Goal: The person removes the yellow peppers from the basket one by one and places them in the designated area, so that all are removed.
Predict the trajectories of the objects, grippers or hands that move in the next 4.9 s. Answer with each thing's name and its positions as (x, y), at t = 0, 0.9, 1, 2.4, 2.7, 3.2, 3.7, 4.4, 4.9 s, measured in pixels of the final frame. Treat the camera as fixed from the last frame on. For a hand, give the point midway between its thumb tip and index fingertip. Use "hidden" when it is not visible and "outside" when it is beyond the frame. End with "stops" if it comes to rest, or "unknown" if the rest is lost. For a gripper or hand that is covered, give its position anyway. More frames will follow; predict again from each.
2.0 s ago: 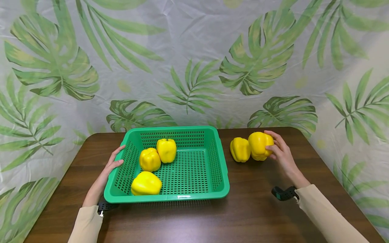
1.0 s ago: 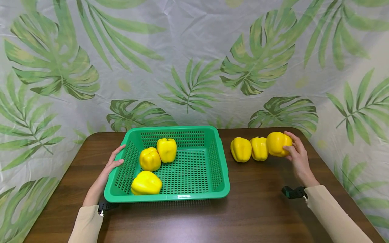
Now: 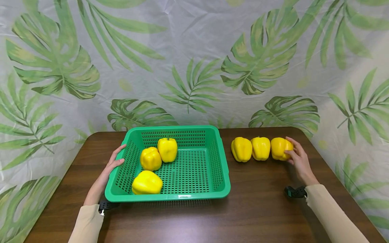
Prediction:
right hand: (287, 142) (285, 141) (285, 141) (269, 135) (256, 135) (238, 133) (219, 131) (190, 137) (172, 149)

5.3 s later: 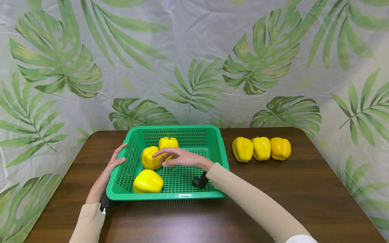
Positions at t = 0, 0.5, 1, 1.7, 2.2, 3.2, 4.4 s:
yellow bell pepper: (148, 182) (148, 182) (148, 182) (152, 180) (157, 176) (171, 164) (190, 154)
right hand: (162, 160) (152, 173) (149, 176) (154, 173) (159, 168) (175, 155) (193, 145)

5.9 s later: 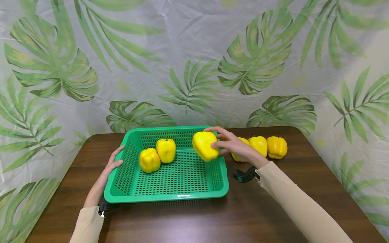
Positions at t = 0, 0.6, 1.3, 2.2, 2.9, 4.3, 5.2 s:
yellow bell pepper: (206, 146) (216, 144) (230, 143) (243, 153) (247, 166) (249, 172) (248, 172)
right hand: (210, 137) (221, 134) (236, 135) (249, 145) (253, 158) (255, 161) (249, 148)

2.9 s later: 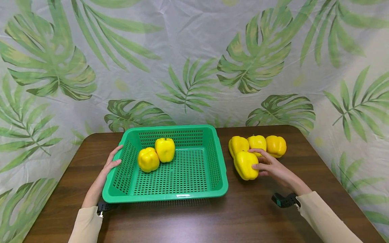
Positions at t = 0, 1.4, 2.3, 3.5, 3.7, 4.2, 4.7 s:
right hand: (252, 157) (254, 161) (248, 147) (221, 140) (215, 139) (200, 139) (185, 144)

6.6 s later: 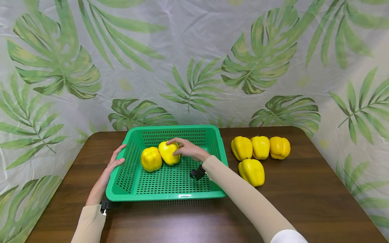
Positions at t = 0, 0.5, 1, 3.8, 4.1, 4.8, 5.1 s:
yellow bell pepper: (170, 153) (170, 154) (171, 152) (199, 147) (204, 146) (219, 144) (225, 144)
right hand: (172, 149) (172, 149) (173, 148) (204, 139) (209, 138) (224, 136) (231, 137)

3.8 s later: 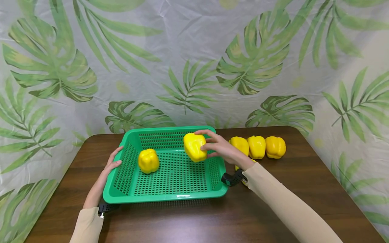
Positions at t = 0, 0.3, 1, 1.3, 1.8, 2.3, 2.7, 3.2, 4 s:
yellow bell pepper: (195, 147) (200, 146) (215, 144) (221, 144) (234, 145) (243, 147) (251, 149) (258, 151) (268, 159)
right hand: (200, 139) (206, 138) (220, 137) (227, 137) (240, 138) (249, 141) (256, 142) (264, 145) (274, 151)

